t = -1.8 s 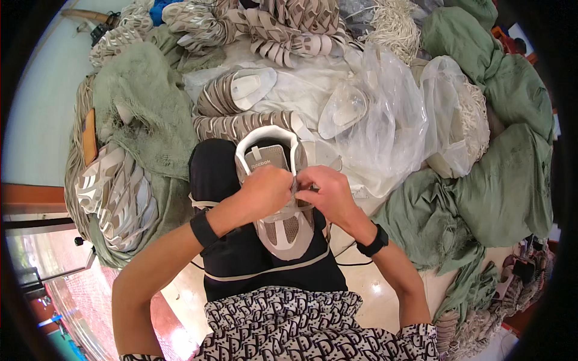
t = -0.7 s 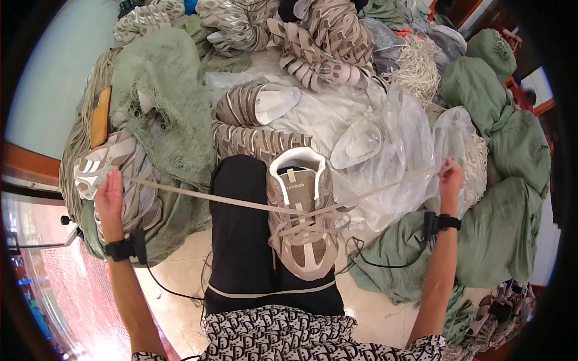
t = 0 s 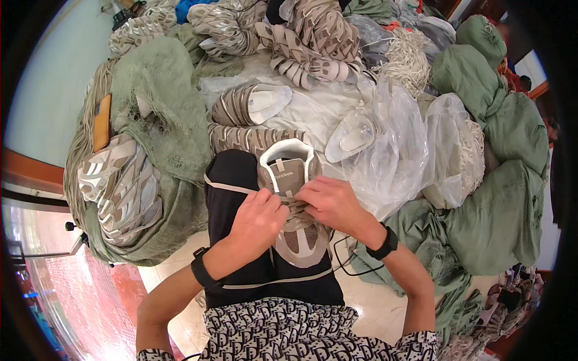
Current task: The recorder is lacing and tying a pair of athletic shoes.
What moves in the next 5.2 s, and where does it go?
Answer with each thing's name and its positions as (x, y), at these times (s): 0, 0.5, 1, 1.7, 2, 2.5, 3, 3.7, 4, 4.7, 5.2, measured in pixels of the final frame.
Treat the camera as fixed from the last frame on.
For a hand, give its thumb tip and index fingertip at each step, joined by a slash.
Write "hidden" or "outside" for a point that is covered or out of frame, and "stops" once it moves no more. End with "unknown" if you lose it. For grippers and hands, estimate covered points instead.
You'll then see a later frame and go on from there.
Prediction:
left hand: (278, 220)/(280, 212) (278, 225)/(278, 219) (271, 215)/(278, 207) (267, 213)/(271, 211) (264, 210)/(265, 210) (272, 203)/(281, 191) (254, 184)/(252, 182) (192, 162)/(194, 160) (231, 185)/(232, 179) (273, 214)/(278, 206) (289, 217)/(285, 215)
right hand: (309, 204)/(304, 199) (307, 198)/(304, 194) (307, 197)/(304, 195) (328, 185)/(324, 182) (343, 176)/(340, 173) (328, 216)/(329, 214) (333, 201)/(329, 195) (333, 204)/(329, 196) (347, 186)/(347, 174) (299, 210)/(299, 207) (317, 198)/(307, 191)

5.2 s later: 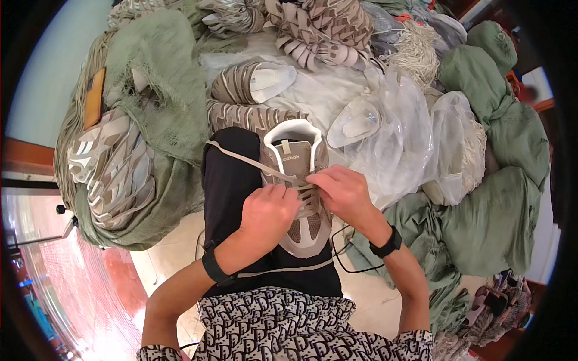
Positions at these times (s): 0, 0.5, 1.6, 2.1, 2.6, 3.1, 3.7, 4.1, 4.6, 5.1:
left hand: (292, 203)/(289, 201) (289, 200)/(289, 199) (276, 201)/(281, 196) (289, 193)/(295, 187) (297, 204)/(300, 194) (291, 200)/(294, 193) (290, 198)/(296, 189) (290, 183)/(294, 179) (309, 190)/(307, 189) (278, 176)/(282, 175)
right hand: (324, 185)/(314, 176) (313, 171)/(312, 166) (311, 204)/(307, 196) (329, 193)/(320, 185) (316, 191)/(314, 187) (314, 192)/(315, 181) (315, 196)/(311, 186) (323, 180)/(324, 177) (331, 182)/(335, 175) (328, 191)/(330, 183)

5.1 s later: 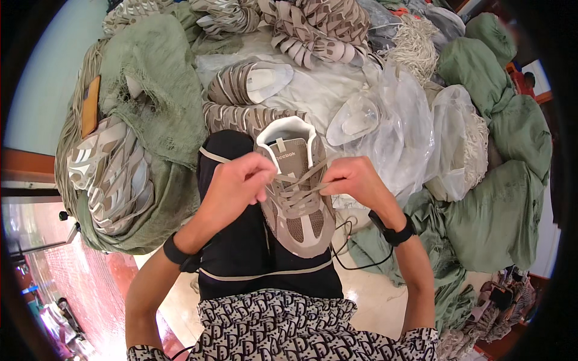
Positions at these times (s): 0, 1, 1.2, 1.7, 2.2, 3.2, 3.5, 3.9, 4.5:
taupe sneaker upper with white collar: (294, 186) (295, 186) (294, 186) (289, 189) (291, 192) (286, 176) (281, 171) (301, 218) (281, 188)
flat beige shoelace: (294, 192) (297, 193) (296, 192) (285, 193) (291, 194) (229, 187) (221, 176) (245, 173) (284, 198)
left hand: (273, 179)/(276, 178) (258, 176)/(266, 154) (250, 180)/(259, 163) (186, 170)/(190, 161) (188, 168)/(189, 161) (126, 195)/(126, 199) (103, 173)/(110, 171) (75, 179)/(79, 157) (42, 192)/(44, 190)
right hand: (325, 192)/(327, 184) (333, 195)/(334, 190) (334, 193)/(335, 187) (312, 186)/(312, 182) (328, 169)/(324, 156) unknown

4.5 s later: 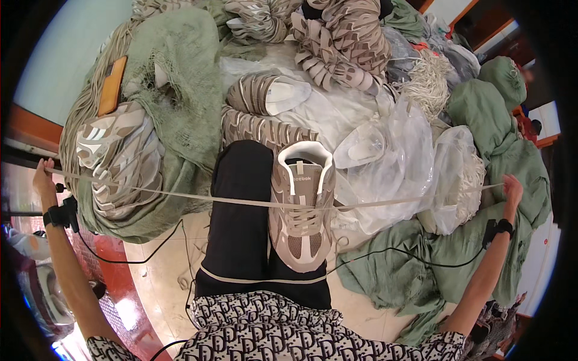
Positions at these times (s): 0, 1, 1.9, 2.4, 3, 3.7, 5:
flat beige shoelace: (303, 215) (294, 214) (288, 220) (286, 219) (308, 220) (302, 223) (303, 209)
left hand: (43, 159)/(46, 157) (282, 204)/(281, 199) (263, 212)/(264, 209) (264, 204)/(263, 203) (308, 207)/(311, 204) (309, 206)/(307, 203) (276, 206)/(276, 201)
right hand: (508, 176)/(509, 173) (302, 205)/(301, 200) (313, 211)/(314, 202) (308, 210)/(307, 203) (323, 215)/(322, 213) (320, 211)/(320, 193) (378, 164)/(376, 167)

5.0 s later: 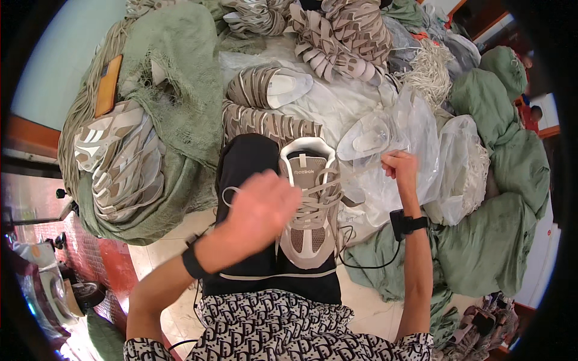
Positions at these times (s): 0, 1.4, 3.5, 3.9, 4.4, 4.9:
flat beige shoelace: (312, 204) (302, 205) (300, 210) (300, 212) (305, 207) (305, 204)
left hand: (284, 202)/(285, 197) (275, 199)/(274, 200) (314, 171)/(311, 175) (313, 168)/(310, 173) (304, 163)/(304, 169) (97, 138)/(99, 134)
right hand: (385, 155)/(383, 159) (464, 136)/(465, 141) (319, 215)/(325, 207) (320, 215)/(313, 204) (336, 233)/(337, 229) (341, 215)/(341, 207)

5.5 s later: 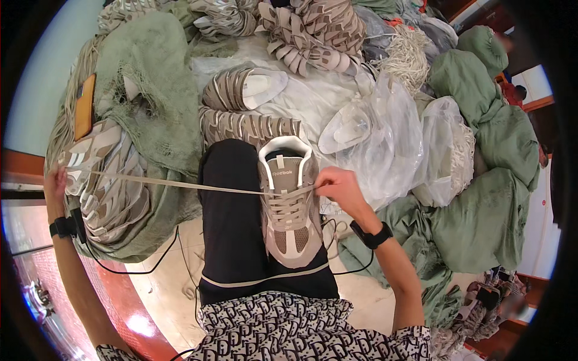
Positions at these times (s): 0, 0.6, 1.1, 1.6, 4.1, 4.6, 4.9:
taupe sneaker upper with white collar: (290, 201) (295, 201) (303, 208) (305, 216) (295, 227) (292, 206) (293, 203)
flat beige shoelace: (288, 205) (293, 204) (305, 205) (306, 216) (257, 193) (290, 207) (296, 212)
left hand: (55, 165)/(57, 164) (41, 121)/(45, 120) (54, 98)/(60, 94) (288, 150)/(294, 160) (64, 128)/(65, 129) (248, 185)/(257, 173) (290, 196)/(295, 187)
right hand: (321, 192)/(318, 183) (332, 178)/(336, 181) (335, 145)/(332, 142) (308, 163)/(298, 117) (421, 139)/(417, 123) (301, 196)/(302, 191) (303, 193)/(308, 194)

